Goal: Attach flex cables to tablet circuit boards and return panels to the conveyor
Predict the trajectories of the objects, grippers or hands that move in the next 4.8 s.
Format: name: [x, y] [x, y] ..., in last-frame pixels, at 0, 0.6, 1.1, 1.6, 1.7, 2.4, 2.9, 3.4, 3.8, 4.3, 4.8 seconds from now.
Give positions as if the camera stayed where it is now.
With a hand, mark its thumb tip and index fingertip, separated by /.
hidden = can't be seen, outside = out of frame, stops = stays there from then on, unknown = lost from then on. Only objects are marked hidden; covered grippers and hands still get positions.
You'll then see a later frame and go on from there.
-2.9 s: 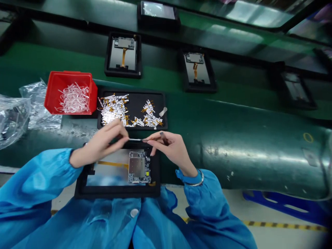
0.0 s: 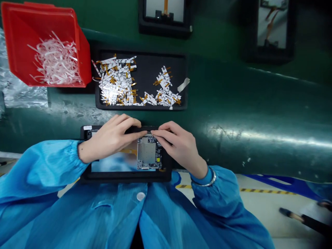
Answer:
metal tweezers: hidden hidden [181, 121] [180, 120] [180, 121] [182, 122] [206, 156] [197, 196] [188, 185] [174, 186] [164, 185]
small flex cable with orange tab: [147, 131] [150, 134] [152, 132] [154, 133] stops
left hand: [137, 138]/[148, 132] [141, 139]/[147, 132] [142, 137]/[155, 133] [143, 143]/[153, 138] [143, 146]/[153, 140] [144, 146]/[151, 142] [143, 145]/[154, 138] [160, 161]/[161, 155] [163, 172]/[162, 171] [157, 168]/[156, 167] [159, 162]/[157, 166]
right hand: [158, 134]/[151, 135] [164, 140]/[156, 135] [166, 126]/[176, 120] [168, 124]/[179, 119] [167, 124]/[179, 120] [167, 126]/[179, 123] [213, 143]/[205, 153] [194, 184]/[182, 187] [175, 179]/[172, 178] [164, 174]/[159, 175] [163, 175]/[157, 177]

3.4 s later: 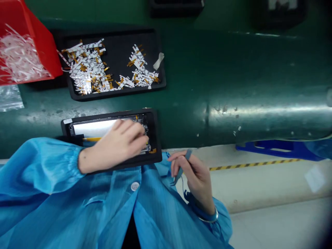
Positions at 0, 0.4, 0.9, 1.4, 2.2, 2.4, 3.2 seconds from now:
metal tweezers: [182, 167] [174, 160] [162, 164] [153, 165] [149, 164] [147, 164] [145, 159]
left hand: [144, 142]/[145, 136] [151, 154]/[150, 152] [144, 150]/[143, 149] [143, 144]/[142, 148] [133, 147]/[133, 149] [133, 151]/[139, 147] [132, 154]/[141, 150]
right hand: [178, 157]/[168, 163] [162, 157]/[159, 156] [152, 155]/[147, 156] [151, 156]/[146, 159] [149, 157]/[146, 157] [149, 159]/[146, 157] [147, 155]/[145, 154]

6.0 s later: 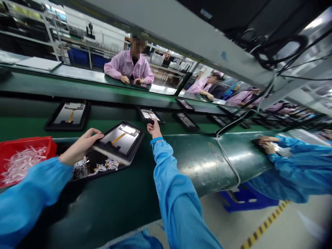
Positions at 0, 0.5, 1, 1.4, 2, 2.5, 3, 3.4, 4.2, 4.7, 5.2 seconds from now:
open tablet panel in black foam tray: [119, 141] [130, 133] [141, 125] stops
open tablet panel in black foam tray: [150, 116] [143, 123] [84, 213] [84, 238] [86, 233] stops
metal tweezers: hidden [154, 159] [137, 157] [115, 154] [113, 153] [112, 153] [111, 169] [111, 172] [126, 188] [119, 191] [123, 191]
small flex cable with orange tab: hidden hidden hidden hidden hidden [104, 158] [104, 167] [104, 170] [111, 190] stops
left hand: [105, 134]/[104, 135] [129, 117]/[134, 125] [89, 179]/[89, 174] [98, 196]/[103, 197] [110, 155]/[110, 150] [105, 161]/[104, 157] [104, 164]/[101, 172] [100, 171]/[99, 176] [11, 165]/[2, 174] [97, 196]/[103, 194] [101, 204]/[108, 199]
right hand: [152, 116]/[149, 117] [143, 139]/[146, 140] [129, 161]/[130, 162] [110, 159]/[111, 159] [110, 158]/[110, 158] [111, 157]/[111, 158] [106, 173]/[104, 167] [102, 177]/[103, 172] [117, 189]/[115, 191] [114, 189]/[112, 193] [120, 189]/[114, 190]

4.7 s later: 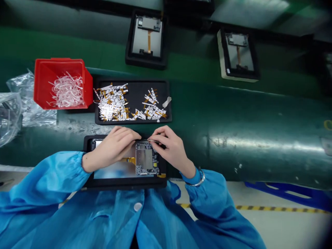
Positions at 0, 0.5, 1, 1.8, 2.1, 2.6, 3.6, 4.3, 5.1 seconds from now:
metal tweezers: [157, 142] [161, 143] [165, 144] [191, 135] [174, 131] [173, 132] [173, 133] [180, 186] [176, 196]
small flex cable with orange tab: [145, 140] [146, 140] [149, 143] [151, 144] stops
left hand: [134, 141]/[140, 141] [138, 149]/[144, 145] [137, 148]/[144, 147] [140, 153]/[145, 150] [140, 155]/[148, 151] [139, 152]/[153, 149] [141, 151]/[151, 150] [142, 158]/[152, 152] [156, 176]/[154, 171]
right hand: [152, 139]/[148, 141] [159, 141]/[151, 139] [162, 147]/[152, 144] [185, 129]/[178, 138] [162, 136]/[172, 131] [162, 135]/[170, 131] [160, 137]/[169, 132] [167, 181]/[170, 182] [165, 185]/[164, 182]

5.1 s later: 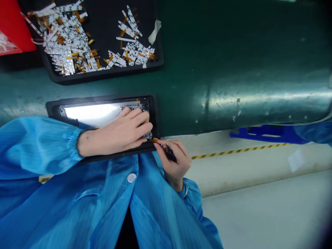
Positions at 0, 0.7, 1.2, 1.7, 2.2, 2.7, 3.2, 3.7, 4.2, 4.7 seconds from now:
metal tweezers: [169, 152] [160, 153] [157, 152] [156, 153] [154, 153] [154, 152] [152, 150] [155, 145] [151, 149] [151, 152]
left hand: [146, 138]/[143, 133] [146, 138]/[144, 136] [148, 136]/[145, 137] [150, 136]/[144, 139] [148, 134]/[144, 133] [139, 136]/[141, 134] [138, 137]/[140, 137] [146, 138]/[142, 137] [141, 130]/[141, 133] [141, 136]/[142, 138]
right hand: [157, 145]/[155, 142] [149, 145]/[148, 145] [149, 147]/[146, 147] [149, 147]/[145, 148] [149, 144]/[146, 147] [149, 144]/[147, 145] [146, 144]/[145, 143] [148, 144]/[149, 142] [147, 143]/[148, 143] [147, 144]/[146, 144]

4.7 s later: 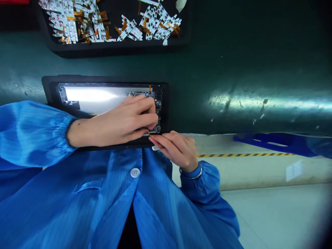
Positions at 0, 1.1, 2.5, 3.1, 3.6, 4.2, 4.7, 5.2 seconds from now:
metal tweezers: [156, 147] [156, 147] [153, 140] [176, 151] [204, 146] [190, 155] [182, 160] [179, 151]
left hand: [149, 128]/[149, 131] [154, 118]/[150, 120] [142, 120]/[143, 124] [151, 131]/[149, 125] [135, 159]/[147, 147] [136, 157]/[150, 147] [138, 151]/[149, 150] [137, 153]/[147, 149]
right hand: [153, 138]/[152, 138] [153, 138]/[153, 140] [154, 138]/[152, 136] [174, 145]/[169, 142] [164, 138]/[171, 142] unknown

